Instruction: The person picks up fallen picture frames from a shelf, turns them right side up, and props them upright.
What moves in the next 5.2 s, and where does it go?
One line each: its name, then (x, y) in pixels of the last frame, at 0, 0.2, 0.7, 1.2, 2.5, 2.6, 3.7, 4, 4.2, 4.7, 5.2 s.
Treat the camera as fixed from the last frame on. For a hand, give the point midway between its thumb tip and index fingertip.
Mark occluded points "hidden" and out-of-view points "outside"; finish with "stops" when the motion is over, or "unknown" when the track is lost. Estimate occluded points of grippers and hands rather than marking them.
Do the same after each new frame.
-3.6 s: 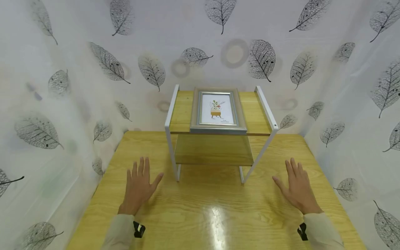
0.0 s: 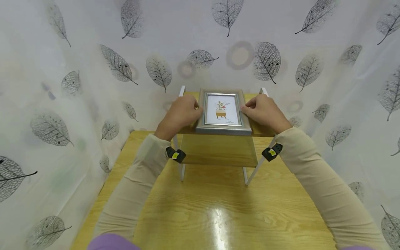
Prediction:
silver picture frame with plant print: (223, 110) (223, 111) (223, 110) (224, 107) (226, 96) (225, 95) (227, 87) (227, 87) (228, 86) stops
left hand: (198, 113) (197, 113) (196, 112) (197, 110) (203, 99) (203, 98) (204, 92) stops
right hand: (242, 108) (242, 108) (245, 111) (246, 106) (248, 95) (248, 95) (251, 89) (252, 88) (253, 88) stops

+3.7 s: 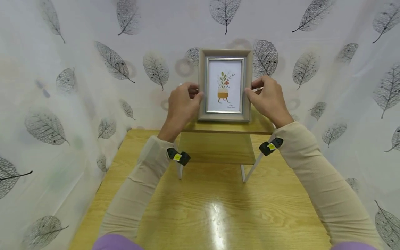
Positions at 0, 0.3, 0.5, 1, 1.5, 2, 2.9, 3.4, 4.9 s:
left hand: (202, 90) (201, 90) (201, 90) (201, 90) (202, 88) (203, 89) (203, 91) (203, 91) (208, 96)
right hand: (249, 87) (250, 86) (251, 86) (254, 86) (254, 86) (255, 84) (205, 39) (199, 50) (202, 54)

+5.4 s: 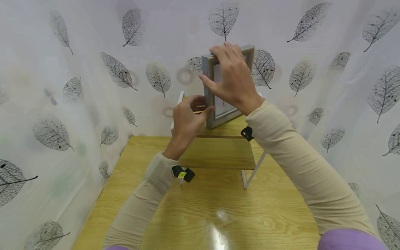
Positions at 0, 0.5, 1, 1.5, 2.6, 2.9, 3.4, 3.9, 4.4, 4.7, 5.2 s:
left hand: (211, 102) (214, 104) (215, 105) (210, 113) (221, 119) (219, 119) (212, 118) (208, 116) (206, 115) (205, 114) (216, 109)
right hand: (205, 62) (208, 64) (212, 65) (215, 66) (222, 68) (222, 69) (217, 69) (211, 69) (208, 69) stops

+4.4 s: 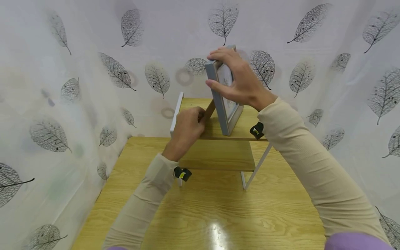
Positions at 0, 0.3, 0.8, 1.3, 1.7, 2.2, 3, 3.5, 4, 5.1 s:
left hand: (206, 116) (205, 115) (216, 110) (224, 110) (222, 110) (220, 110) (215, 109) (209, 107) (207, 103) (202, 100)
right hand: (208, 70) (207, 70) (207, 70) (207, 70) (215, 63) (223, 56) (224, 56) (230, 55) (235, 53) (240, 55)

